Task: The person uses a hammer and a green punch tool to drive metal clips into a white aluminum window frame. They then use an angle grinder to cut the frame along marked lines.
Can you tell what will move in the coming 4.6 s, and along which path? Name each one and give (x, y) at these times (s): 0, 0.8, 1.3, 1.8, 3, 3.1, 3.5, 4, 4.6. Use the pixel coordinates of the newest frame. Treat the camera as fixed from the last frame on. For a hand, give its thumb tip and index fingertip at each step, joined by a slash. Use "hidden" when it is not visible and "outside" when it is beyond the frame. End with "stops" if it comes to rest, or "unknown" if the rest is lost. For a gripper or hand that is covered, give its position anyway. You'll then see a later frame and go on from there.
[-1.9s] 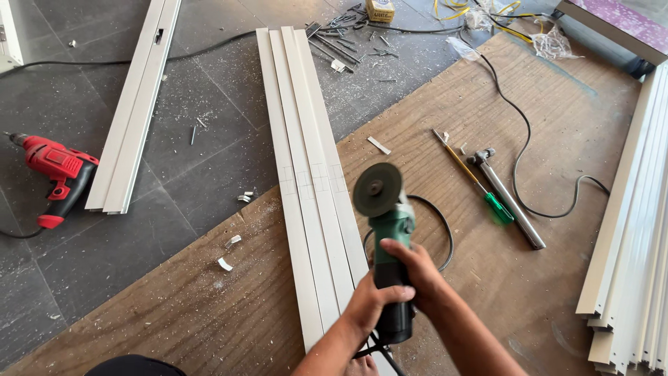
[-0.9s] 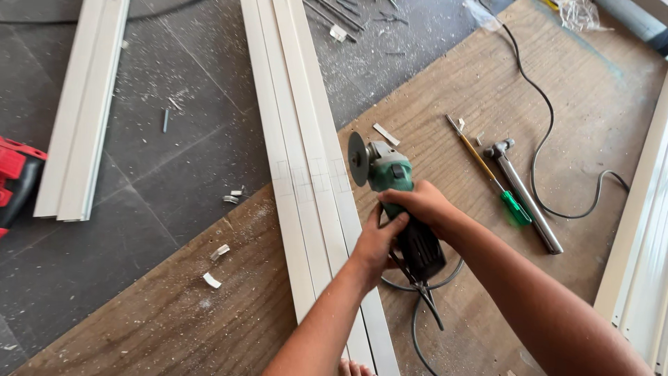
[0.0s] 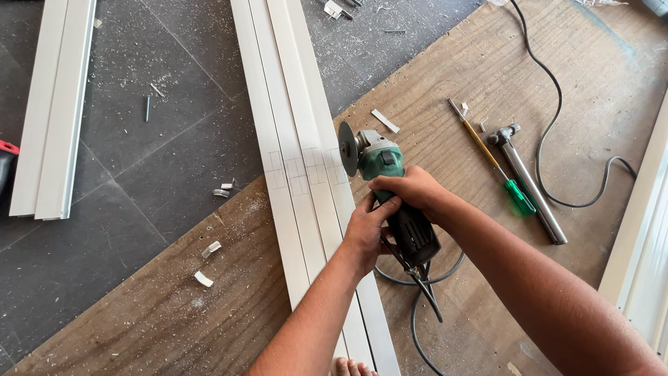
left hand: (398, 196)/(395, 191) (395, 195)/(390, 191) (377, 263)/(363, 235) (386, 310)/(369, 271) (388, 309)/(372, 266) stops

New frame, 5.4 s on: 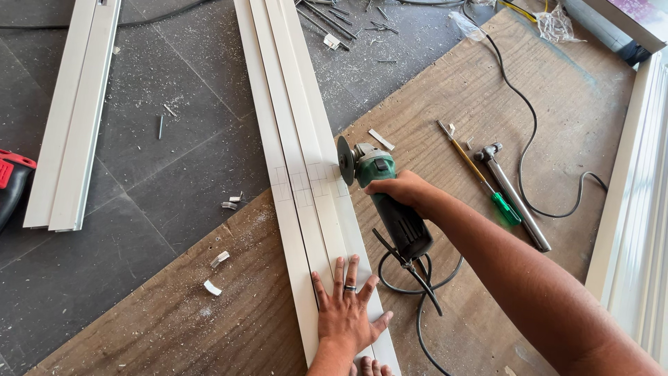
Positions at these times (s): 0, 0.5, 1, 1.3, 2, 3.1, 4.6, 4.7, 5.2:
green and black angle grinder: (391, 194) (391, 195) (392, 195) (392, 195) (393, 197) (392, 203) (396, 208) (400, 207) (417, 199)
right hand: (369, 194)/(386, 195) (369, 192)/(386, 195) (370, 193)/(387, 194) (370, 193)/(387, 195) (372, 195)/(390, 196) (372, 201)/(390, 201) (375, 206)/(389, 208) (380, 204)/(393, 212) (399, 189)/(403, 202)

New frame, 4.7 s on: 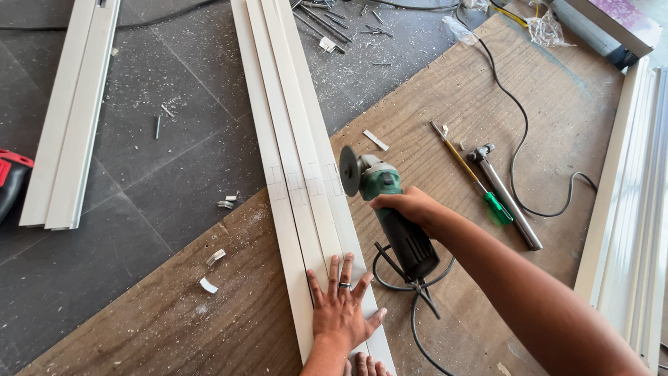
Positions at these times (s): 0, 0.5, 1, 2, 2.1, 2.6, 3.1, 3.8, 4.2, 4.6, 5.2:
green and black angle grinder: (395, 209) (411, 200) (393, 204) (380, 198) stops
left hand: (383, 313)/(367, 272) (383, 311)/(366, 271) (378, 230)/(360, 219) (393, 211)/(367, 190) stops
right hand: (374, 205)/(388, 213) (393, 190)/(397, 204) (373, 196)/(384, 210) (363, 189)/(373, 200) stops

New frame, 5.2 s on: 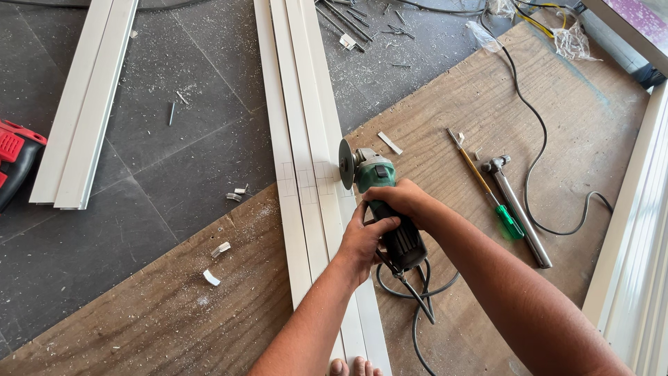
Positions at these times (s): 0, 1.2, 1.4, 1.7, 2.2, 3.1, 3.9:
green and black angle grinder: (387, 202) (387, 205) (388, 204) (388, 205) (388, 207) (390, 210) (407, 207)
left hand: (398, 221)/(370, 199) (399, 224)/(371, 202) (398, 224)/(369, 202) (399, 227)/(369, 203) (399, 229)/(370, 206) (400, 231)/(372, 208) (421, 234)/(386, 196)
right hand: (369, 197)/(383, 205) (370, 200)/(384, 207) (371, 200)/(384, 209) (371, 201)/(384, 209) (371, 203)/(385, 211) (372, 206)/(384, 214) (391, 195)/(398, 209)

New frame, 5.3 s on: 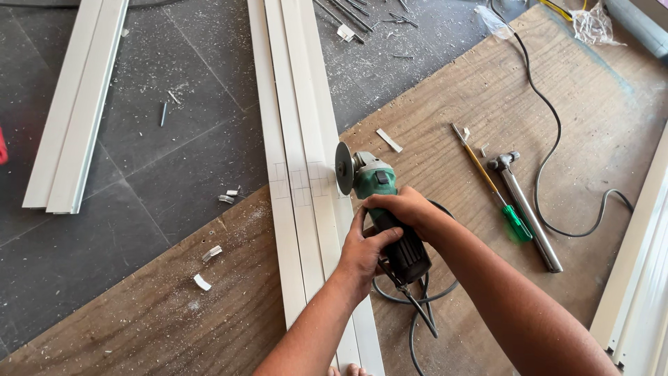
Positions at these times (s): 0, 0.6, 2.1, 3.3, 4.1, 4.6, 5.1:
green and black angle grinder: (386, 211) (387, 212) (387, 211) (402, 223) (371, 215) (363, 212) (364, 213)
left hand: (401, 231)/(371, 203) (399, 232)/(369, 203) (398, 232)/(368, 204) (416, 248)/(396, 217) (376, 223)/(372, 215) (369, 217)/(366, 210) (368, 218)/(365, 211)
right hand: (369, 200)/(379, 213) (371, 201)/(383, 214) (370, 201)/(386, 213) (386, 210)/(391, 225) (352, 203)/(363, 215) (344, 200)/(357, 210) (344, 202)/(360, 213)

